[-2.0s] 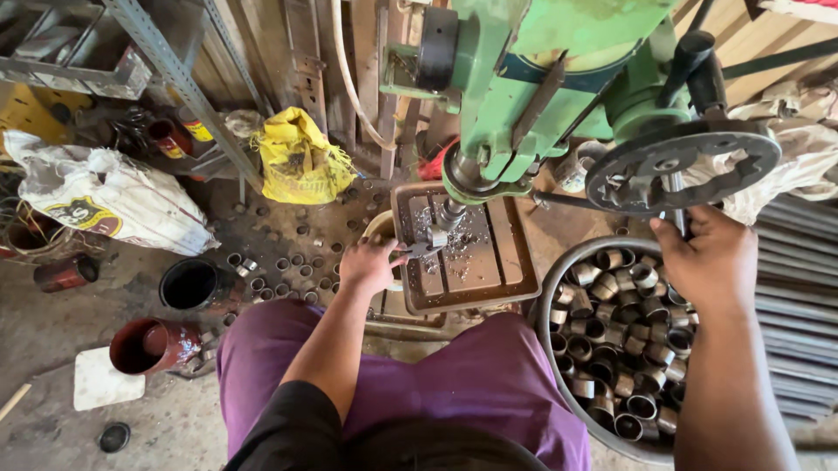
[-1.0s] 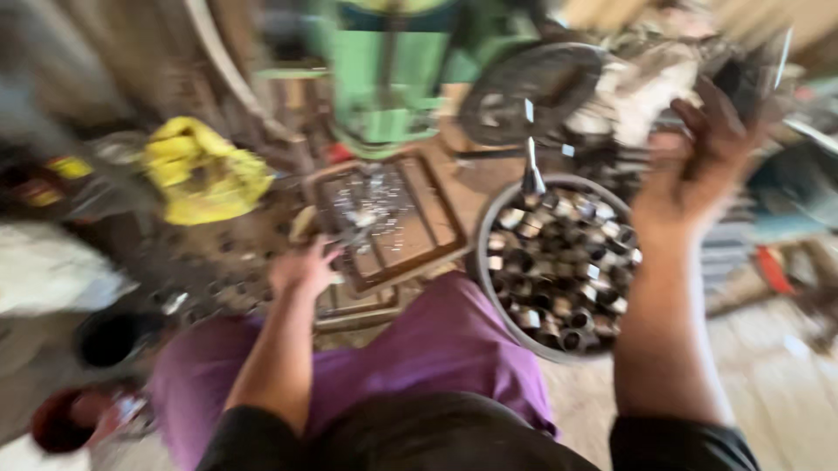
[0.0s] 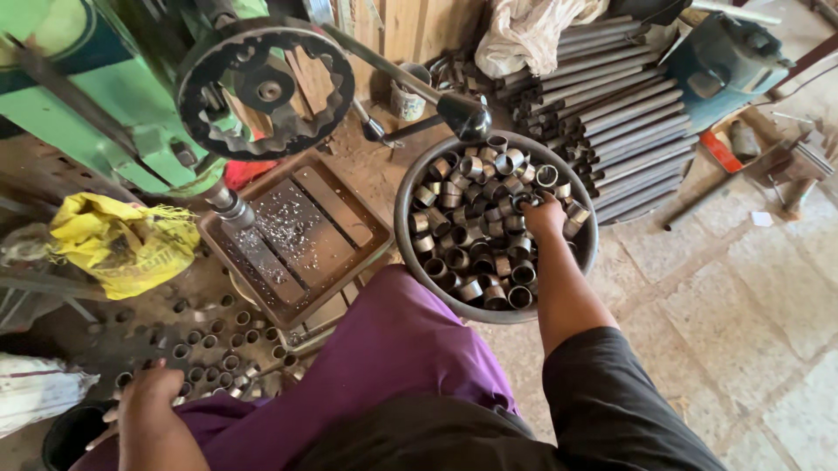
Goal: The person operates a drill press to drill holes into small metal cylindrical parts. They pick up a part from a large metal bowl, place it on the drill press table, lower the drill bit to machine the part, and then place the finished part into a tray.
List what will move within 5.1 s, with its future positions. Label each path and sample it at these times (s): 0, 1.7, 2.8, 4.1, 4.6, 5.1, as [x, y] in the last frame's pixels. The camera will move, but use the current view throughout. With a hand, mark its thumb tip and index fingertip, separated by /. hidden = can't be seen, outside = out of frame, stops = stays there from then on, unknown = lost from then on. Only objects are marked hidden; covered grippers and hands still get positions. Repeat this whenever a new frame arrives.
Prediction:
drill press feed lever with black knobs: [354, 59] [450, 37] [416, 36] [438, 3] outside outside
short steel sleeve: [532, 203] [283, 256] [279, 250] stops
left hand: [179, 371]/[158, 349] [259, 297]/[246, 290] stops
right hand: [521, 201]/[539, 187] [508, 135]/[499, 134] [407, 137]/[399, 130] [406, 138]/[409, 131] [395, 136]/[394, 132] [399, 33]/[379, 34]

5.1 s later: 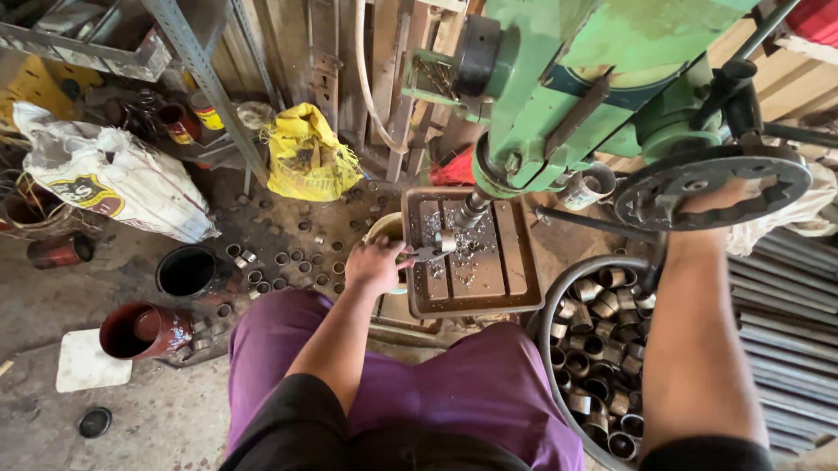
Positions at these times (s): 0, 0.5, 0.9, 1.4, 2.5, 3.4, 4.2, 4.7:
metal pliers: [419, 254] [417, 254] [415, 255] [417, 253] [395, 247] [361, 250] [476, 317] [460, 308]
drill press feed lever with black knobs: [736, 124] [731, 125] [724, 129] [714, 124] [725, 191] [760, 185] stops
short steel sleeve: [445, 241] [445, 242] [442, 243] [444, 241] [423, 233] hidden hidden hidden
short steel sleeve: hidden hidden hidden hidden hidden [669, 387] [525, 317] [506, 302]
left hand: [410, 262]/[400, 248] [409, 261]/[400, 248] [408, 262]/[399, 249] [410, 262]/[398, 247] [384, 263]/[380, 245] [345, 282]/[345, 262] [434, 334]/[449, 333] [429, 314]/[437, 314]
right hand: [714, 150]/[685, 138] [664, 155]/[658, 149] [662, 254]/[659, 238] [662, 243]/[667, 229] [778, 310]/outside [666, 382]/[675, 373] [541, 316]/[531, 301] [537, 307]/[542, 284]

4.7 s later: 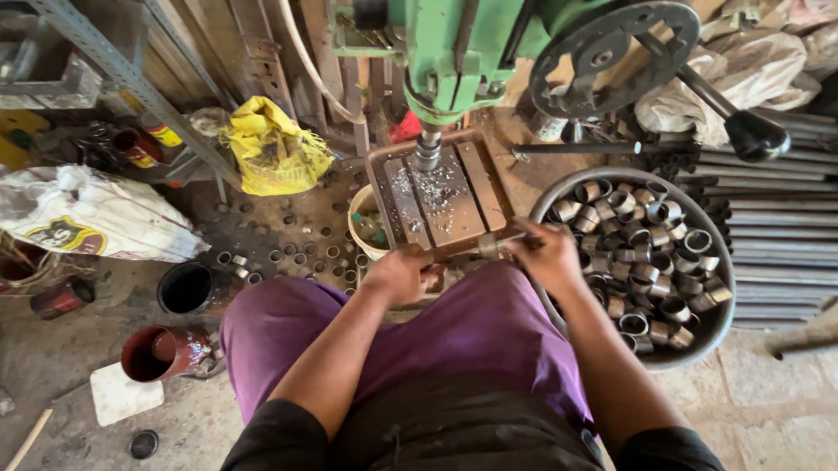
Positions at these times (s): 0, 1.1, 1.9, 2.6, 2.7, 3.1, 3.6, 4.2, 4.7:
metal pliers: [448, 260] [400, 220] [400, 221] [401, 223] [402, 220] [401, 222] [403, 219] [401, 226] [401, 227]
drill press feed lever with black knobs: [674, 65] [632, 51] [628, 50] [645, 23] [641, 18] [635, 22] [644, 18] [637, 32] [629, 37]
short steel sleeve: [490, 245] [425, 202] [423, 203] [425, 205] [425, 202] [423, 204] [424, 201] [425, 208] [424, 208]
left hand: [420, 273]/[428, 271] [394, 229]/[385, 216] [393, 231]/[386, 218] [394, 230]/[387, 221] [394, 230]/[387, 220] [394, 230]/[386, 221] [389, 239]/[386, 227] [394, 232]/[386, 222] [393, 233]/[384, 225]
right hand: [519, 243]/[520, 220] [628, 150]/[623, 142] [615, 152]/[615, 140] [609, 152]/[611, 147] [607, 149]/[610, 142] [604, 148]/[604, 150] [620, 126]/[604, 135] outside [626, 170]/[621, 155]

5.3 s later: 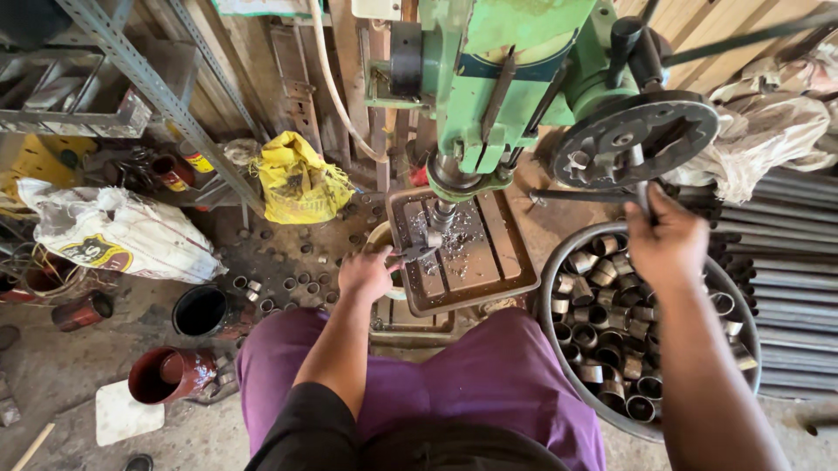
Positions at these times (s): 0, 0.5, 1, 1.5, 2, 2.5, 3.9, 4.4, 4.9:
metal pliers: [409, 255] [410, 252] [392, 248] [384, 257] [375, 265] [462, 310] [410, 254] stops
drill press feed lever with black knobs: [642, 94] [633, 140] [679, 140] [701, 132] [701, 132] [701, 132] [670, 118] [643, 118] [636, 113]
short steel sleeve: [433, 238] [433, 235] [415, 229] hidden hidden hidden hidden hidden hidden
short steel sleeve: hidden hidden hidden hidden [600, 355] [566, 312] [431, 239] stops
left hand: [396, 269]/[392, 257] [401, 273]/[390, 251] [378, 268]/[371, 250] [314, 294]/[313, 286] [356, 295]/[364, 285] [448, 320]/[458, 313] [400, 266]/[394, 253] stops
right hand: [626, 210]/[639, 191] [745, 217]/[822, 190] [726, 273]/[784, 245] [593, 365]/[588, 348] [589, 353]/[592, 346] [582, 292]/[557, 307] [751, 175]/[743, 159] [691, 202]/[672, 175] [643, 205]/[641, 194]

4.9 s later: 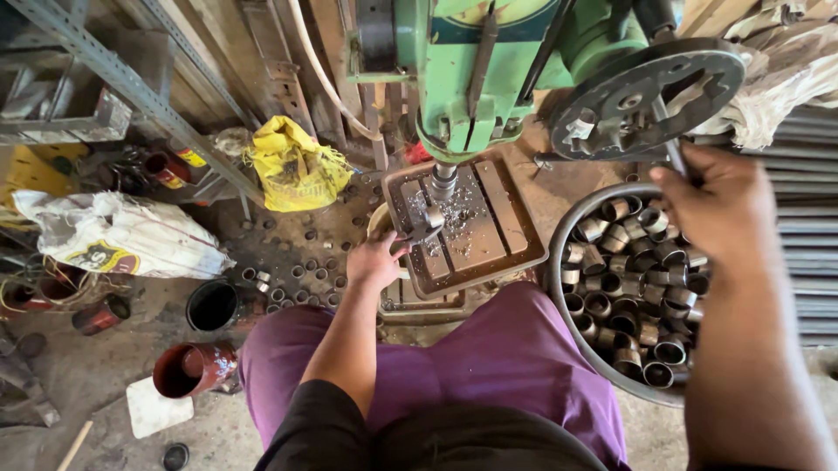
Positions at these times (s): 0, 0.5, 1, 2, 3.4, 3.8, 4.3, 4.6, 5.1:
drill press feed lever with black knobs: [655, 72] [651, 68] [662, 48] [699, 20] [668, 35] [673, 19] [690, 130] [718, 110] [718, 110]
short steel sleeve: [433, 217] [433, 218] [437, 218] [437, 218] [434, 219] [435, 216] [438, 204] [427, 200] [428, 216]
right hand: [659, 173]/[656, 161] [639, 169]/[645, 145] [641, 168]/[649, 150] [645, 127]/[625, 134] [654, 170]/[676, 132] [647, 163]/[655, 145] [779, 224]/outside [769, 270]/[815, 255] [628, 361]/[631, 347]

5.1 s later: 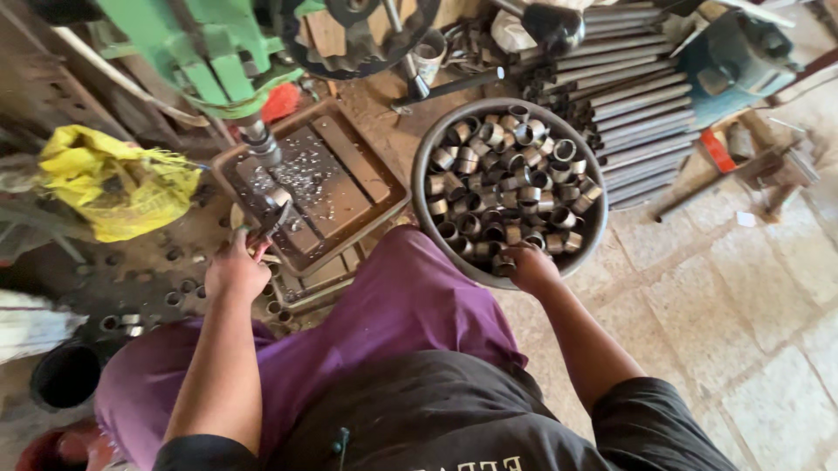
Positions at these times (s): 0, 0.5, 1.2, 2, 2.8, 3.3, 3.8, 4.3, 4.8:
metal pliers: [266, 228] [168, 292] [326, 258] [359, 256] [346, 247] [348, 250] [347, 250] [343, 247] [333, 249]
short steel sleeve: [504, 266] [508, 220] [414, 229] [397, 237] [390, 215] [385, 224] [381, 226] [378, 222] [366, 221]
left hand: [261, 251]/[241, 235] [192, 291]/[158, 289] [316, 273]/[322, 256] [335, 281]/[339, 269] [314, 273]/[319, 255] [330, 275]/[325, 254] [323, 275]/[325, 258] [323, 270]/[325, 261] [316, 263]/[312, 251]
right hand: [504, 268]/[504, 255] [524, 214]/[510, 204] [426, 231]/[403, 200] [396, 199]/[374, 214] [401, 225]/[378, 196] [395, 230]/[382, 193] [388, 234]/[380, 213] [382, 228]/[374, 207] [397, 205]/[394, 188]

